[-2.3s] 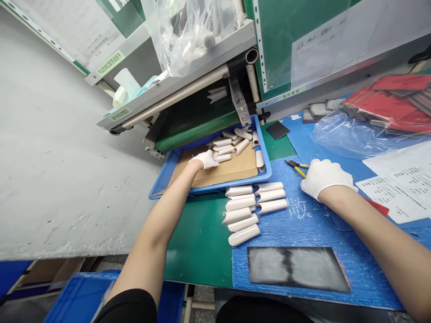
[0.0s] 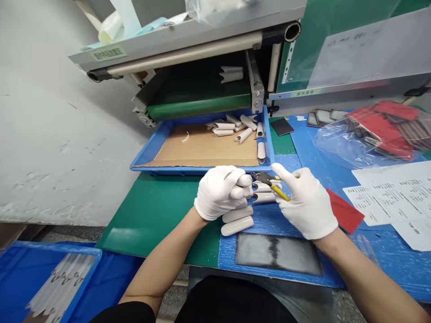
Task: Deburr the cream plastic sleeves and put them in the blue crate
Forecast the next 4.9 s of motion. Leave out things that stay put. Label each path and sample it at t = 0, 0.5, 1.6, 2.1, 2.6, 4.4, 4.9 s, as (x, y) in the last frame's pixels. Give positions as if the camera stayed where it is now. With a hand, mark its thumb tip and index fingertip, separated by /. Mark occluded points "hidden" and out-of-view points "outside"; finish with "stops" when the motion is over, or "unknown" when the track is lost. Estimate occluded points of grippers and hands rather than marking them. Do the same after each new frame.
yellow-handled cutting pliers: (272, 183) (271, 189) (264, 191) (265, 193) (263, 195) (297, 166) (297, 166)
bunch of cream plastic sleeves: (238, 184) (240, 185) (234, 180) (236, 181) (237, 181) (240, 198) (251, 194)
left hand: (243, 183)/(244, 178) (242, 181)/(244, 174) (237, 176)/(236, 165) (237, 177)/(237, 166) (240, 178)/(237, 167) (244, 203)/(238, 200) unknown
right hand: (281, 188)/(275, 166) (281, 190)/(271, 169) (274, 192)/(265, 171) (276, 196)/(266, 176) (270, 193)/(264, 171) (279, 174)/(274, 163) unknown

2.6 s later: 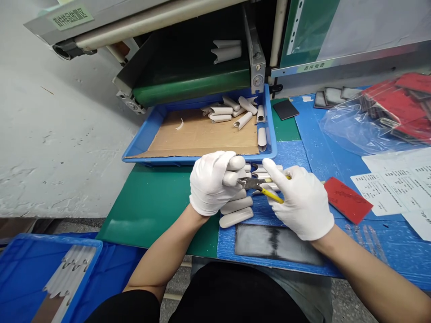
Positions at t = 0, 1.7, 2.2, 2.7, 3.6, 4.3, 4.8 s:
yellow-handled cutting pliers: (263, 186) (312, 150) stops
bunch of cream plastic sleeves: (234, 172) (237, 191) (249, 186) (260, 182) (248, 187) stops
left hand: (238, 168)/(234, 156) (242, 196)/(234, 193) unknown
right hand: (271, 184)/(264, 159) (282, 163)/(275, 151) unknown

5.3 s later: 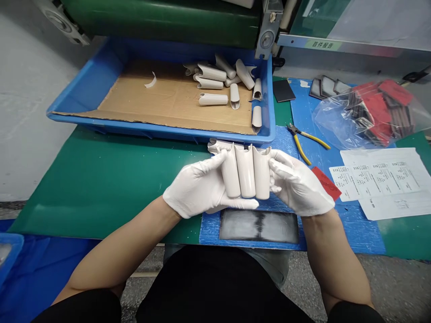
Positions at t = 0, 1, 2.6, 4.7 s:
right hand: (266, 160)/(263, 162) (261, 166)/(257, 160) (334, 260)/(324, 254) (246, 177)/(255, 166)

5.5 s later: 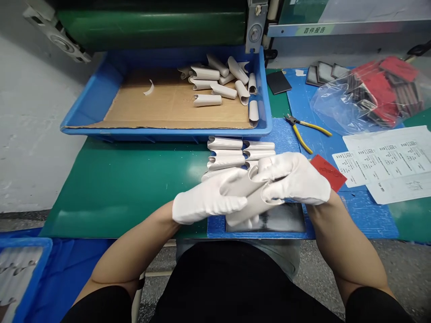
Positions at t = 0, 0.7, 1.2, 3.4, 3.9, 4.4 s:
bunch of cream plastic sleeves: (251, 194) (234, 169) (235, 172) (239, 177) (242, 168) (243, 170)
left hand: (259, 211)/(263, 189) (216, 144)/(254, 161) (218, 146)/(253, 160) unknown
right hand: (255, 199)/(252, 187) (246, 159)/(242, 154) (247, 157)/(240, 155) (249, 186)/(240, 150) (247, 175)/(237, 148) (246, 175)/(235, 149)

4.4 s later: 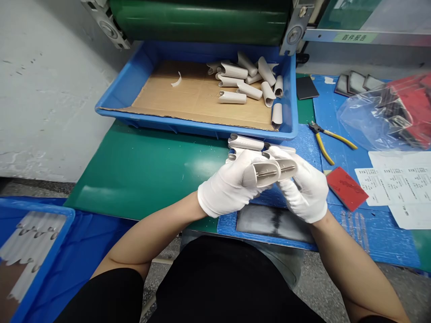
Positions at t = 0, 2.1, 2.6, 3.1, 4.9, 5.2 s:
bunch of cream plastic sleeves: (269, 171) (265, 187) (261, 196) (274, 193) (268, 165) (279, 181)
right hand: (273, 178)/(267, 150) (278, 205)/(272, 160) (280, 213)/(268, 165) (285, 205)/(268, 163) (264, 174)/(274, 153) (259, 185)/(274, 158)

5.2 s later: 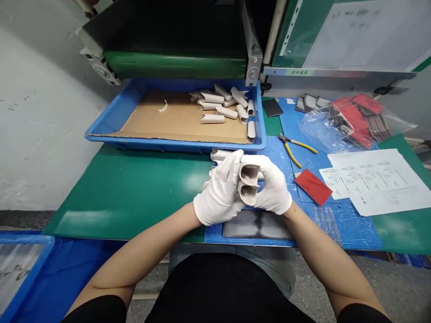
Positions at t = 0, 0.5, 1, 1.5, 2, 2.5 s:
bunch of cream plastic sleeves: (249, 182) (264, 162) (258, 164) stops
left hand: (250, 195)/(245, 158) (233, 170)/(209, 135) (234, 171)/(228, 146) (231, 153)/(237, 138) (218, 108)/(216, 100) unknown
right hand: (233, 188)/(239, 164) (267, 170)/(263, 159) (278, 153)/(285, 140) (288, 155)/(300, 149) (285, 154)/(298, 149) (284, 154)/(292, 149)

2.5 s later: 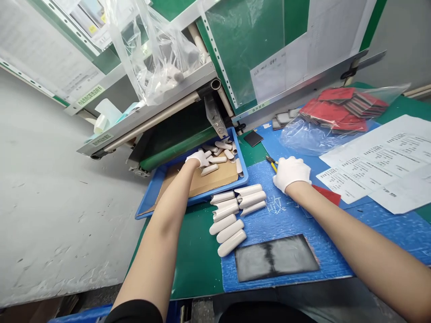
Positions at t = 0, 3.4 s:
yellow-handled cutting pliers: (273, 163) (245, 206)
right hand: (276, 175)/(282, 167) (252, 198)/(236, 187)

